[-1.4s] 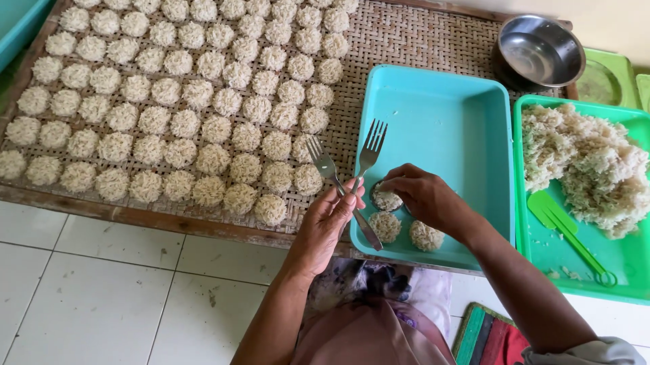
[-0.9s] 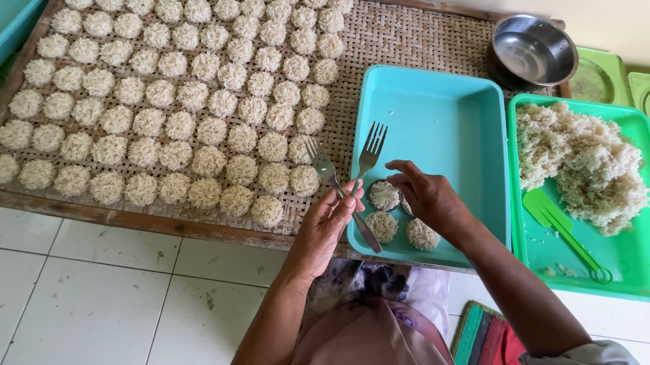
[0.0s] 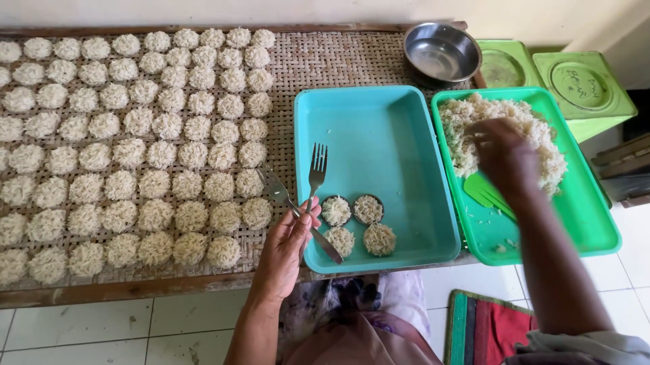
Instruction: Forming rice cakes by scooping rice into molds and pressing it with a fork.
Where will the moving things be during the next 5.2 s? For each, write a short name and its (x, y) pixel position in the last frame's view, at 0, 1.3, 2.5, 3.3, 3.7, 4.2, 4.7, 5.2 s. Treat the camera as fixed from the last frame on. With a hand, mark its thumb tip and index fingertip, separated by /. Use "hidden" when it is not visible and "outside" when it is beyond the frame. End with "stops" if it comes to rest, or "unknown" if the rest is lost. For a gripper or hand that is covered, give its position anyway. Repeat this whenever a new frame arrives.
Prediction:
metal fork: (299, 213) (307, 219) (304, 222) (294, 225) (296, 227) (305, 224) (313, 221) (346, 219)
metal fork: (311, 199) (319, 202) (314, 207) (308, 211) (308, 212) (317, 211) (325, 209) (354, 206)
left hand: (307, 217)/(318, 218) (314, 223)/(326, 207) (309, 228)/(321, 219) (305, 230)/(316, 236) (307, 232)/(316, 234) (313, 227)/(321, 228) (321, 226)/(328, 231) (355, 224)/(356, 221)
right hand: (496, 137)/(491, 127) (499, 152)/(500, 131) (537, 132)/(539, 127) (368, 204)/(360, 199) (377, 193)/(368, 195) (375, 201)/(368, 198) (370, 205)/(370, 196) (397, 227)/(388, 231)

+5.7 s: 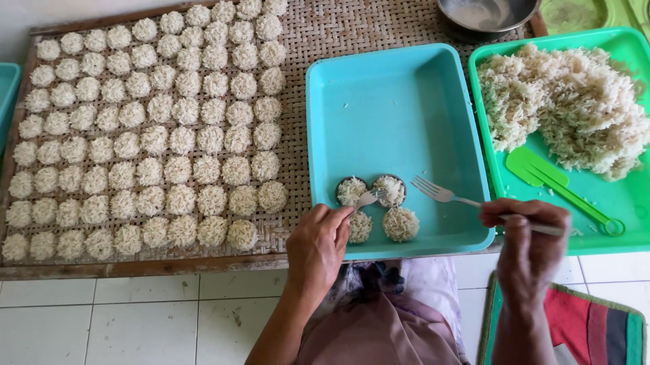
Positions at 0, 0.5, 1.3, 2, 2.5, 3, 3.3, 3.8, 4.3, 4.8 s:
metal fork: (482, 206) (444, 205) (456, 204) (441, 202) (436, 204) (417, 205) (428, 206) (439, 210) (432, 217) (444, 215)
metal fork: (351, 208) (351, 208) (359, 207) (352, 214) (351, 216) (326, 216) (333, 221) (351, 221) stops
left hand: (345, 222)/(346, 208) (346, 218)/(350, 207) (354, 218)/(358, 206) (342, 223)/(346, 213) (341, 226)/(346, 217) (318, 229)/(321, 218) (326, 231)/(331, 221) (344, 231)/(346, 221) stops
right hand: (515, 217)/(526, 208) (471, 205)/(465, 207) (476, 209)/(474, 205) (472, 207)/(467, 207) (460, 206)/(452, 208) (440, 207)/(432, 208) (454, 205)/(446, 206) (463, 211)/(463, 210) (460, 218)/(455, 222) (467, 220)/(464, 220)

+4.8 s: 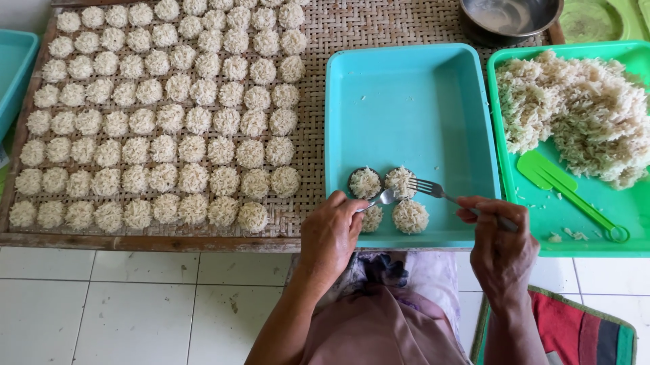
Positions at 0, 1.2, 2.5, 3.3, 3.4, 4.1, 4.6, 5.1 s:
metal fork: (459, 203) (445, 184) (429, 182) (434, 189) (432, 186) (439, 191) (440, 181) (459, 179)
metal fork: (366, 206) (358, 201) (340, 197) (344, 198) (346, 199) (360, 203) (368, 202) (366, 198)
left hand: (359, 215)/(363, 207) (351, 208)/(355, 200) (335, 206)/(337, 195) (340, 208)/(342, 196) (341, 208)/(342, 197) (355, 215)/(355, 204) (360, 211)/(361, 199) (357, 208)/(362, 198)
right hand: (482, 209)/(480, 208) (472, 187)/(464, 189) (450, 175)/(445, 174) (453, 184)/(448, 182) (447, 187)/(449, 181) (464, 189)/(464, 187) (467, 179)/(466, 178) (492, 181)/(486, 176)

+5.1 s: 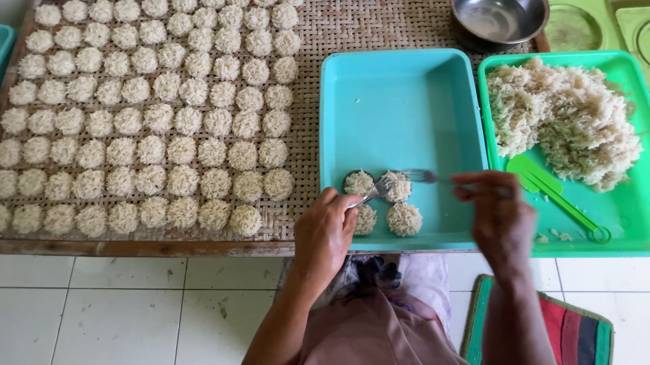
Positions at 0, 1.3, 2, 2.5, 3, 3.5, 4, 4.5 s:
metal fork: (452, 181) (618, 157) (608, 153) (443, 191) (453, 190) (441, 187) (443, 192) (438, 181)
metal fork: (361, 201) (361, 205) (348, 205) (355, 207) (362, 203) (357, 205) (356, 205) (350, 194)
left hand: (352, 210)/(356, 200) (354, 216)/(355, 205) (343, 215)/(344, 204) (349, 216)/(349, 205) (357, 213)/(358, 200) (351, 215)/(350, 203) (350, 217)/(350, 204) (344, 204)/(348, 193)
right hand: (483, 183)/(478, 179) (644, 168)/(630, 155) outside (470, 192)/(470, 190) (480, 196)/(481, 193) (468, 190)/(468, 188) (470, 193)/(469, 192) (460, 182)/(453, 185)

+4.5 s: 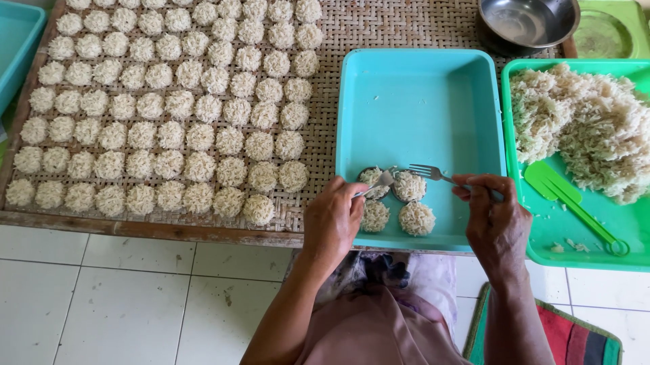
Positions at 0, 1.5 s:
metal fork: (456, 182) (438, 195)
metal fork: (365, 191) (337, 205)
left hand: (358, 201)/(362, 190) (330, 214)/(330, 204)
right hand: (479, 185)/(471, 188) (460, 195)/(460, 194)

